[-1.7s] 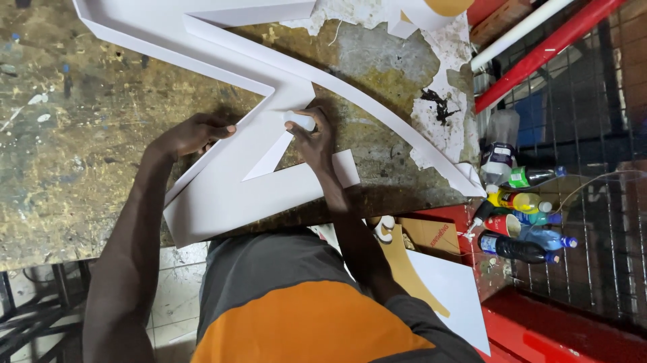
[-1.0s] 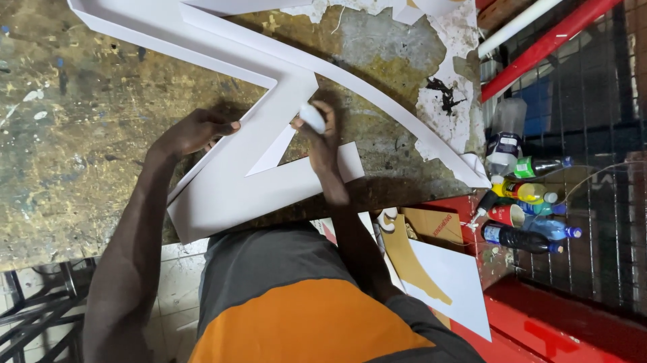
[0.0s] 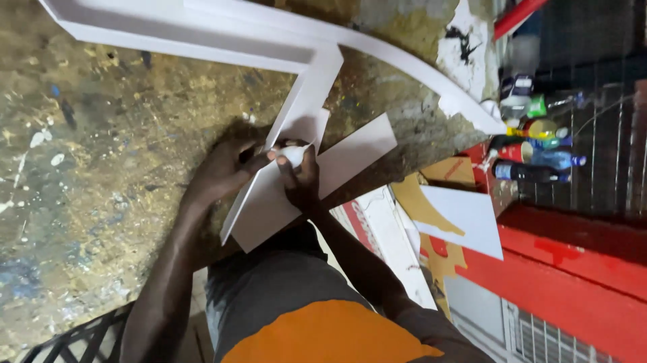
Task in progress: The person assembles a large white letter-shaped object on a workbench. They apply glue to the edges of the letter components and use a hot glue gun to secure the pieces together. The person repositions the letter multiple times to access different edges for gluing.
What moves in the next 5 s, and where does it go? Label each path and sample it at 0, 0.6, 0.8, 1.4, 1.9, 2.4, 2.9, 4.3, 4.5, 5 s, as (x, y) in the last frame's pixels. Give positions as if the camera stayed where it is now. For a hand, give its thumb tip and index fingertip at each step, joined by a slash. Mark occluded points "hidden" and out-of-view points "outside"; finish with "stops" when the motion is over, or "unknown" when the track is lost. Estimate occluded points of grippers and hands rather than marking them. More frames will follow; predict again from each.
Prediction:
large white letter-shaped piece: (303, 111) (292, 108) (295, 111) (295, 111) (295, 122) stops
small white glue bottle: (292, 155) (294, 153) (292, 155) (287, 152) (332, 156) (305, 175) (309, 170) (304, 188) (300, 188) (297, 186)
left hand: (275, 156)/(270, 143) (274, 152)/(273, 147) (265, 165)/(265, 157) (263, 159)/(260, 148) (259, 157)/(254, 151) (261, 159)/(256, 144) (258, 157)/(256, 143) (256, 154)/(252, 150) (255, 155)/(250, 153) (259, 156)/(253, 158)
right hand: (281, 158)/(291, 144) (283, 155)/(297, 142) (282, 158)/(295, 142) (278, 155)/(287, 144) (319, 157)/(337, 149) (294, 177)/(303, 164) (295, 169)/(306, 158) (293, 189)/(300, 180) (289, 191)/(297, 181) (288, 189)/(295, 179)

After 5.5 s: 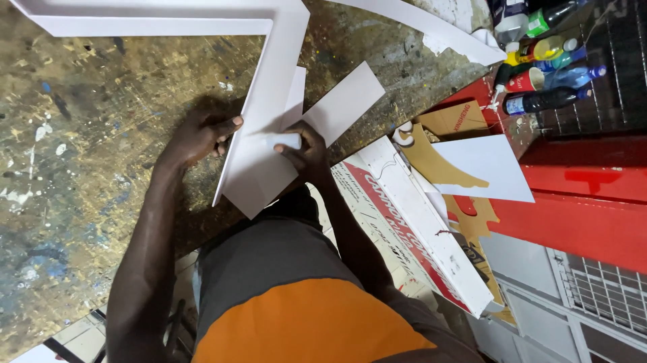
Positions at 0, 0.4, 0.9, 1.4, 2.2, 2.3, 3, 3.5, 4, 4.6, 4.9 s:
large white letter-shaped piece: (271, 83) (271, 83) (272, 82) (271, 81) (272, 67) (275, 70) (268, 81) (264, 80) (265, 81) (264, 81) (267, 76)
small white glue bottle: (285, 142) (297, 110) (306, 107) (311, 112) (300, 98) (295, 109) (264, 135) (268, 137) stops
left hand: (241, 120)/(238, 117) (242, 119)/(238, 111) (242, 119)/(241, 108) (248, 117)/(243, 103) (243, 110)/(240, 106) (246, 113)/(241, 118) (249, 101)/(248, 98) (233, 141)/(236, 141) (246, 154)/(245, 142) (242, 155)/(242, 136) (242, 157)/(242, 136)
right hand: (277, 146)/(285, 135) (287, 113)/(299, 105) (300, 104)/(309, 100) (303, 113)/(314, 98) (289, 104)/(292, 88) (281, 115)/(285, 99) (240, 136)/(254, 131) (245, 133)/(256, 128) stops

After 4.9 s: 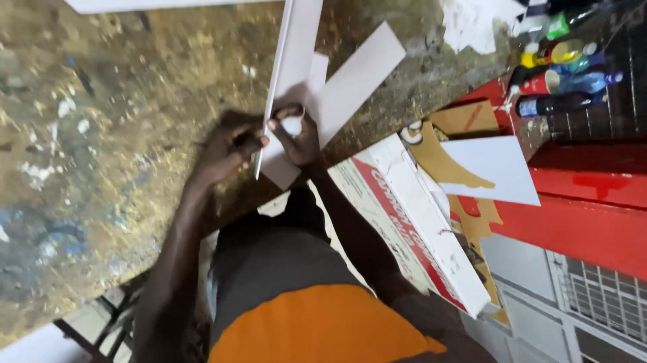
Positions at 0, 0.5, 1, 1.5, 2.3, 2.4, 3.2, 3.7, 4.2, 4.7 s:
large white letter-shaped piece: (293, 63) (294, 70) (294, 67) (289, 67) (288, 71) (288, 67) (285, 77) (288, 88) stops
small white glue bottle: (291, 125) (293, 120) (296, 116) (292, 119) (292, 110) (296, 112) (308, 117) (320, 147) (307, 155) (308, 154)
left hand: (265, 142)/(265, 122) (265, 144)/(264, 128) (265, 138)/(263, 125) (265, 142)/(264, 131) (267, 140)/(264, 134) (267, 141)/(266, 131) (268, 138)/(262, 133) (261, 139)/(260, 145) (259, 139)/(260, 136) (262, 139)/(258, 133)
right hand: (272, 122)/(281, 117) (278, 118)/(293, 106) (279, 109)/(288, 101) (279, 114)/(287, 101) (285, 113)/(303, 81) (290, 115)/(299, 87) (300, 118)/(314, 111) (312, 152)/(320, 136) (298, 163)/(305, 148) (298, 160)/(304, 147)

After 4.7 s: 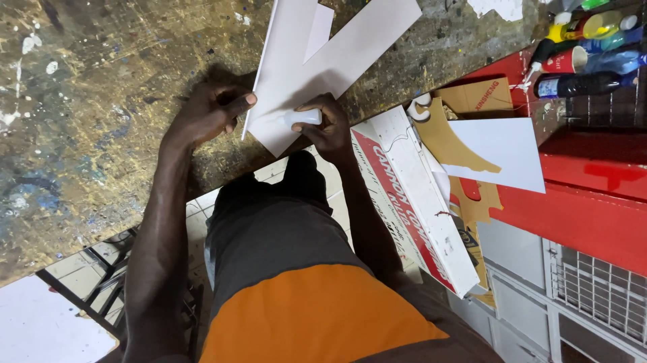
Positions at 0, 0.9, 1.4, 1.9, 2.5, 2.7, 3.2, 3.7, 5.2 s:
large white letter-shaped piece: (288, 42) (286, 32) (287, 25) (285, 19) outside (296, 19) (291, 36) (295, 42) (288, 46)
small white glue bottle: (303, 118) (319, 87) (328, 65) (351, 41) (252, 51) (191, 46) (181, 44) stops
left hand: (253, 98)/(250, 91) (251, 96)/(247, 89) (253, 99)/(246, 92) (250, 101)/(244, 92) (255, 104)/(251, 94) (260, 101)/(251, 85) (253, 96)/(252, 102) (250, 96)/(251, 106) (247, 133)/(247, 119)
right hand: (292, 125)/(300, 111) (305, 90)/(316, 77) (311, 72)/(324, 57) (334, 45)/(343, 41) (247, 71)/(240, 36) (204, 53)/(181, 38) (269, 94)/(274, 92) (261, 131)/(273, 130) (254, 127)/(259, 125)

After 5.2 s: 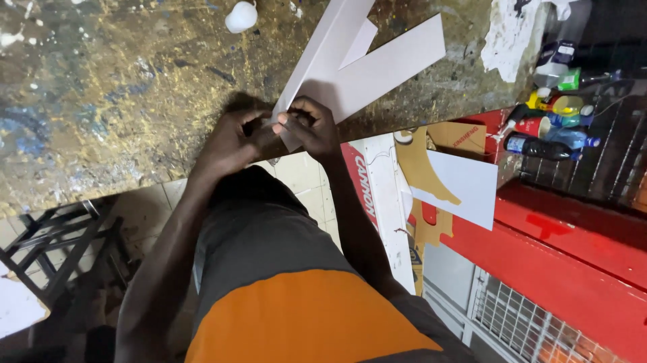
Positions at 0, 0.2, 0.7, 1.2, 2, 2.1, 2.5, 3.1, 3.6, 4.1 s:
large white letter-shaped piece: (329, 48) (326, 49) (321, 53) (325, 49) (342, 21) stops
black flat-iron heating tongs: hidden hidden hidden hidden outside outside outside (244, 100) (379, 103) (445, 125)
left hand: (280, 125)/(279, 110) (277, 129)/(280, 111) (276, 123)/(271, 116) (272, 126)/(266, 107) outside outside outside (200, 126)/(178, 68) (329, 139)/(334, 118) (394, 157)/(393, 130)
right hand: (281, 119)/(285, 118) (279, 117)/(280, 113) (304, 110)/(288, 115) (309, 127)/(292, 135) (31, 88)/(52, 97) (15, 93)/(40, 103) (78, 115)/(75, 105) (206, 112)/(215, 83) (358, 125)/(347, 106) (416, 117)/(453, 92)

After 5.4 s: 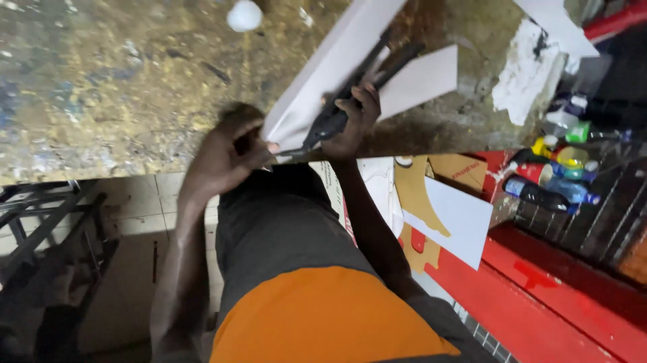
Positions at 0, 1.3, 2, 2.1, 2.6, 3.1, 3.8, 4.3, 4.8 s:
large white letter-shaped piece: (339, 61) (345, 53) (344, 55) (346, 54) (346, 50) stops
black flat-iron heating tongs: (346, 103) (339, 97) (339, 96) stops
left hand: (276, 153)/(266, 123) (274, 135)/(267, 115) (272, 136)/(258, 116) (269, 137)/(259, 119) (270, 132)/(260, 117) (268, 133)/(259, 117) (266, 133)/(259, 116) stops

